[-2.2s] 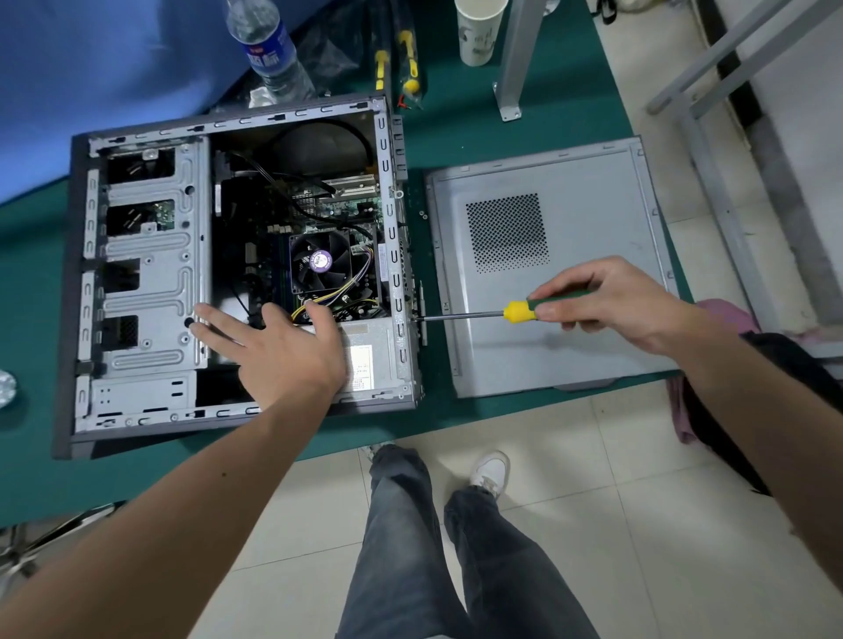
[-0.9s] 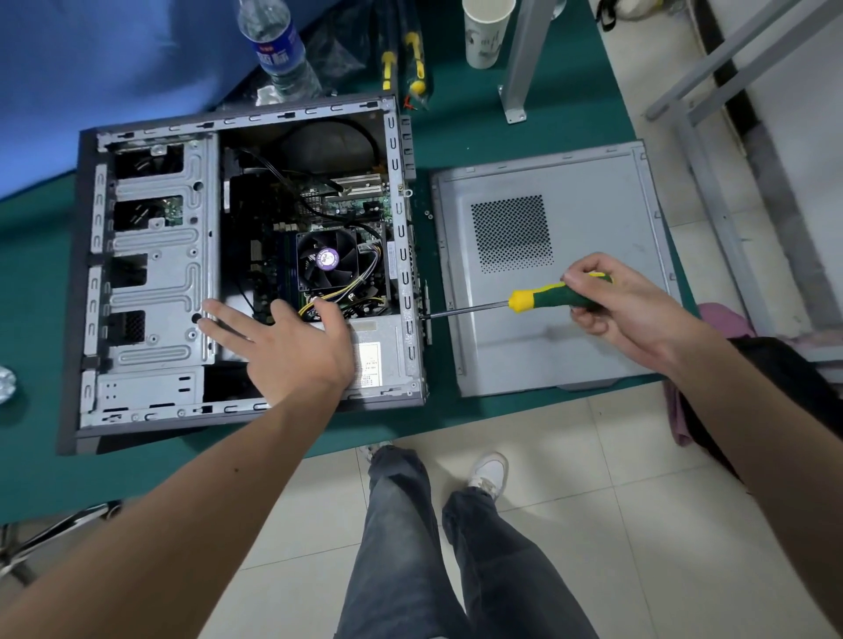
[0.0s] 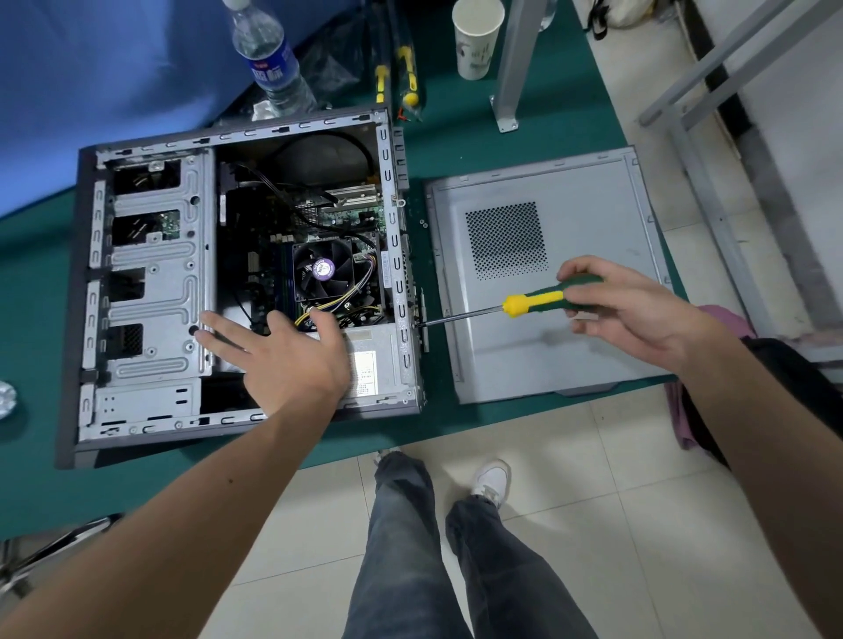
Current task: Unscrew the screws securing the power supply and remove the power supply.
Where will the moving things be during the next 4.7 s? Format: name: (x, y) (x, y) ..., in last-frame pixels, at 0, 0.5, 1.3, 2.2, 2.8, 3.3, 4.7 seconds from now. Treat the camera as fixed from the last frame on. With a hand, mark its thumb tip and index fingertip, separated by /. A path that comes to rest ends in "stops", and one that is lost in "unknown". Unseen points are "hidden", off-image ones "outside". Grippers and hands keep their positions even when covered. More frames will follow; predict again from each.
green and yellow screwdriver: (515, 306) (515, 307) (516, 313) (517, 312) (517, 324) (516, 320) (539, 275)
left hand: (312, 313)/(289, 335) (311, 315)/(287, 336) (313, 314)/(288, 338) (312, 314)/(289, 336) (314, 316)/(293, 340) (321, 311)/(288, 316) (464, 289)/(473, 298)
right hand: (559, 292)/(561, 284) (560, 282)/(557, 282) (563, 309)/(566, 282) (570, 297)/(565, 275) (558, 291)/(553, 315) (560, 289)/(556, 308) (501, 328)/(504, 310)

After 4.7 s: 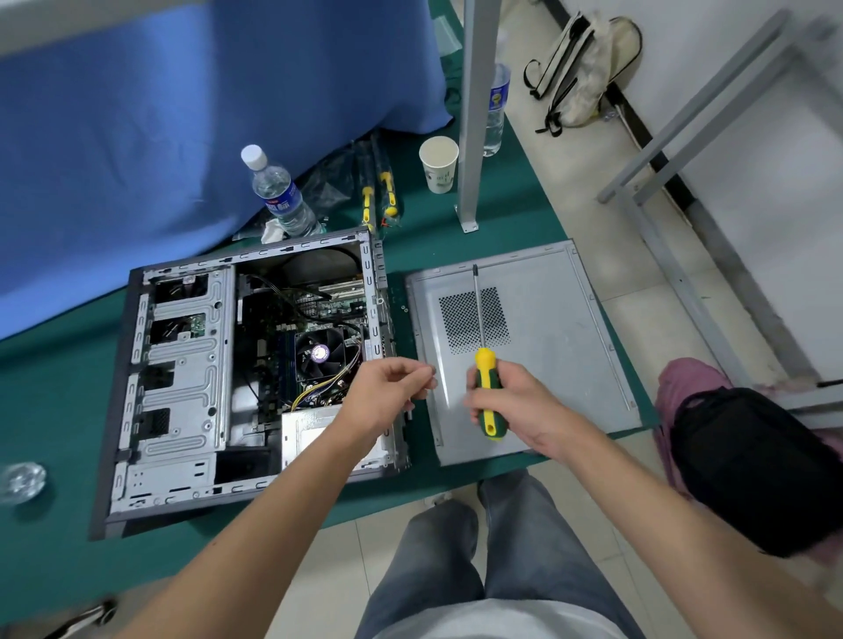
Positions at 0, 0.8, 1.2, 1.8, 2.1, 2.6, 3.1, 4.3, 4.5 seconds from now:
green and yellow screwdriver: (485, 357) (434, 320) (409, 309) (467, 377) (492, 453) (483, 452) (479, 452) (478, 446) (478, 442)
small silver screw: (432, 382) hidden hidden hidden hidden (410, 346) stops
left hand: (428, 370)/(435, 377) (366, 347)/(359, 358) (366, 349)/(360, 372) (367, 352)/(354, 392) (386, 389)/(366, 418) stops
right hand: (458, 401)/(460, 386) (419, 341)/(423, 347) (407, 324)/(411, 331) (463, 412)/(468, 393) (510, 451)/(508, 446) (501, 431)/(505, 441) (499, 434)/(501, 443) (494, 428)/(507, 448) (497, 443)/(497, 429)

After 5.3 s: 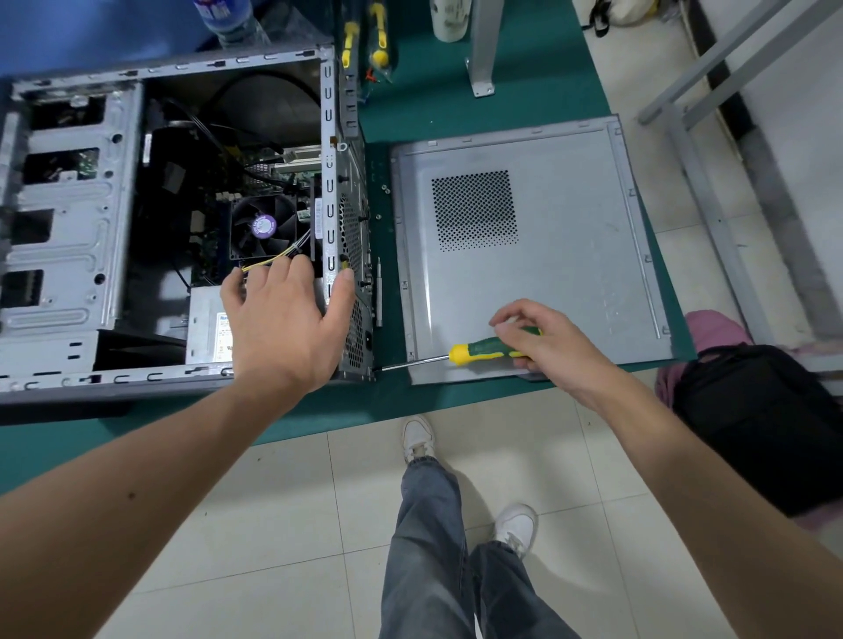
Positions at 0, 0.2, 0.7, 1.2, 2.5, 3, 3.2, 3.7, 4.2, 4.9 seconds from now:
green and yellow screwdriver: (460, 354) (460, 354) (461, 360) (461, 355) (462, 351) (461, 347) (462, 351) (462, 349) (486, 337) (539, 284)
small silver screw: hidden hidden hidden hidden hidden hidden hidden (376, 374) (399, 354) (437, 274)
left hand: (338, 267)/(311, 308) (338, 267)/(311, 308) (338, 268)/(313, 310) (337, 267)/(314, 310) (339, 270)/(312, 311) (372, 289)/(373, 257) (382, 334)/(387, 322) (372, 365)/(374, 364) (386, 345)/(378, 341) (440, 262)/(437, 284)
right hand: (498, 327)/(493, 331) (490, 330)/(489, 328) (491, 339)/(493, 343) (494, 321)/(494, 339) (491, 320)/(488, 326) (499, 322)/(498, 315) (503, 349)/(499, 325) (505, 345)/(498, 319) (528, 338)/(530, 310) (513, 342)/(506, 319)

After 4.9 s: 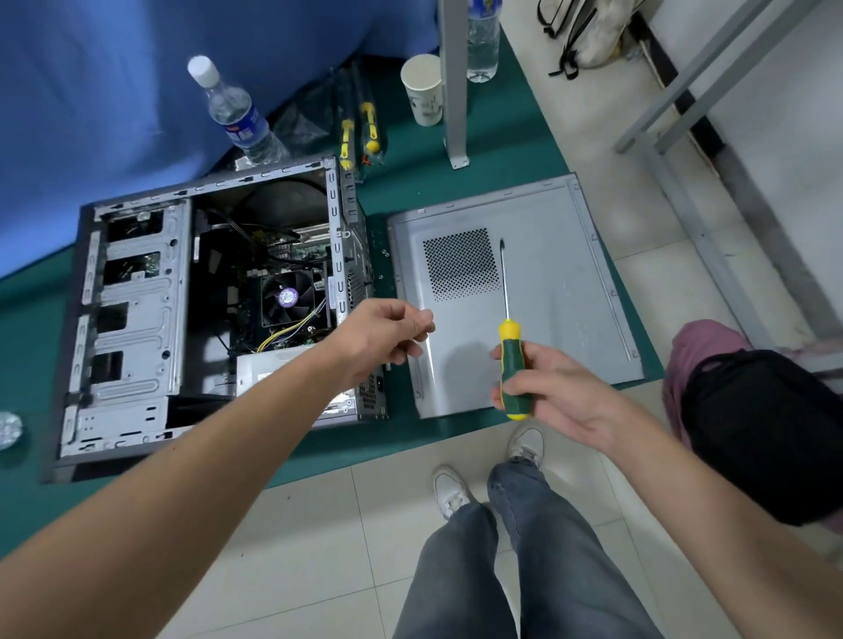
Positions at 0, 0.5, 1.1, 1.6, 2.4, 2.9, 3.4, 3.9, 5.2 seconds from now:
green and yellow screwdriver: (510, 331) (441, 300) (393, 256) (419, 265) (462, 376) (448, 381) (453, 371) (446, 367) (446, 341)
small silver screw: (431, 325) (419, 334) (401, 301) (390, 281) stops
left hand: (429, 321)/(428, 338) (399, 319)/(406, 340) (322, 301)/(313, 322) (324, 300)/(315, 326) (331, 305)/(327, 355) (332, 307)/(329, 362) stops
right hand: (493, 379)/(486, 361) (417, 337)/(420, 336) (390, 279)/(395, 286) (412, 297)/(409, 295) (478, 371)/(478, 370) (463, 374)/(463, 377) (470, 366)/(468, 366) (465, 360)/(462, 363) (454, 327)/(464, 318)

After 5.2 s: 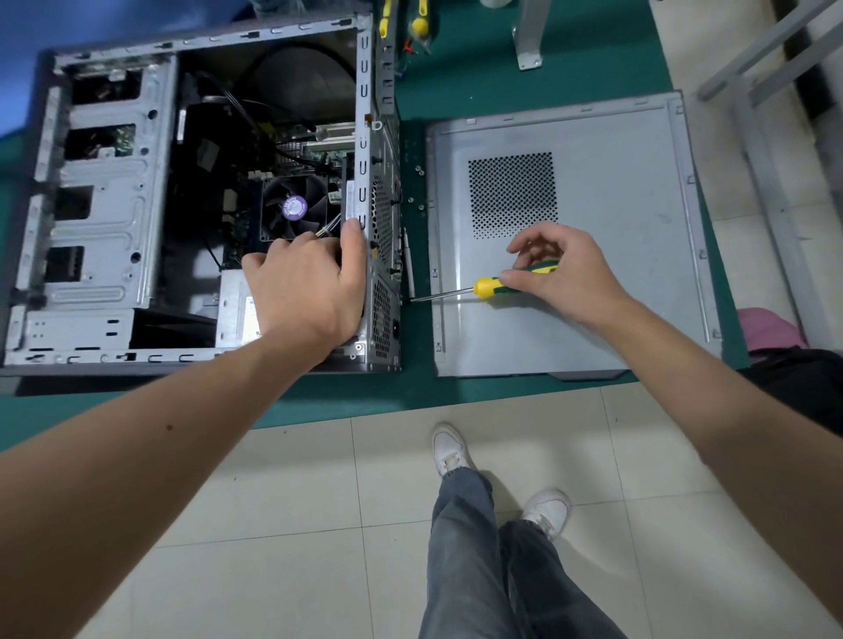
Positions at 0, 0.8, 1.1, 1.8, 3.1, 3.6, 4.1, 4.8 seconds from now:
right hand: (498, 271)/(512, 262) (525, 232)/(526, 263) (509, 272)/(520, 246) (523, 269)/(521, 269) (534, 277)/(536, 246) (520, 264)/(530, 259) (524, 257)/(533, 277) (516, 284)/(527, 273)

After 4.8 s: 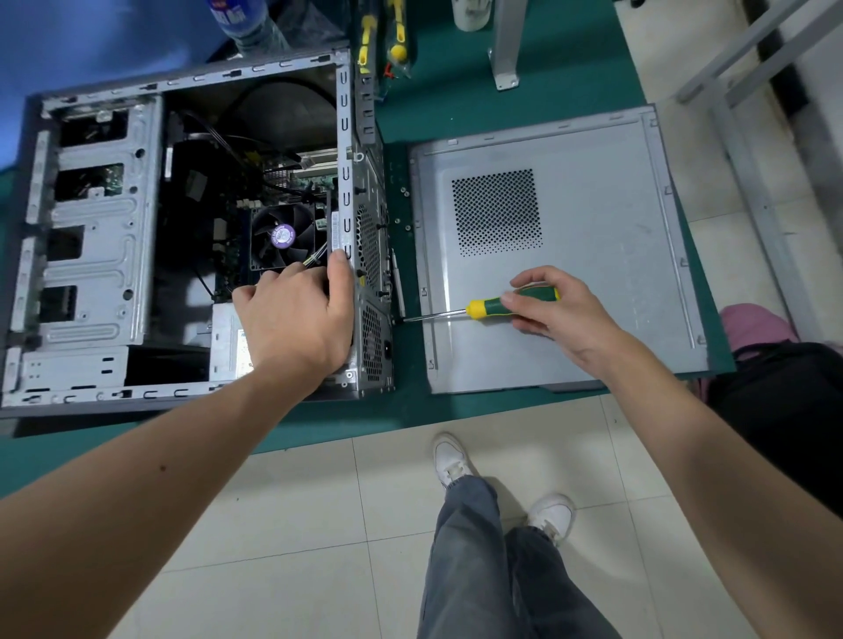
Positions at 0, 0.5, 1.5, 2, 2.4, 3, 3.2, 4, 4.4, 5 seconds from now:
green and yellow screwdriver: (477, 310) (494, 316) (491, 313) (522, 280) (525, 269) (457, 199) (438, 203) (413, 208) (466, 244) (484, 371)
small silver screw: (402, 320) (418, 318) (405, 312) (407, 257) (407, 248) (416, 267) (413, 259) (407, 244) stops
left hand: (336, 253)/(334, 318) (333, 252)/(332, 320) (333, 253)/(332, 313) (373, 271)/(356, 208) (384, 240)/(392, 242) (420, 266)/(387, 286) (411, 249)/(387, 274) (332, 235)/(320, 265) (337, 234)/(320, 274) (344, 283)/(328, 319)
right hand: (503, 301)/(513, 291) (526, 305)/(532, 307) (528, 300)/(532, 304) (572, 271)/(578, 275) (579, 261)/(581, 268) (415, 255)/(422, 252) (411, 235)/(414, 249) (408, 233)/(411, 246) (451, 285)/(444, 272) (515, 385)/(500, 379)

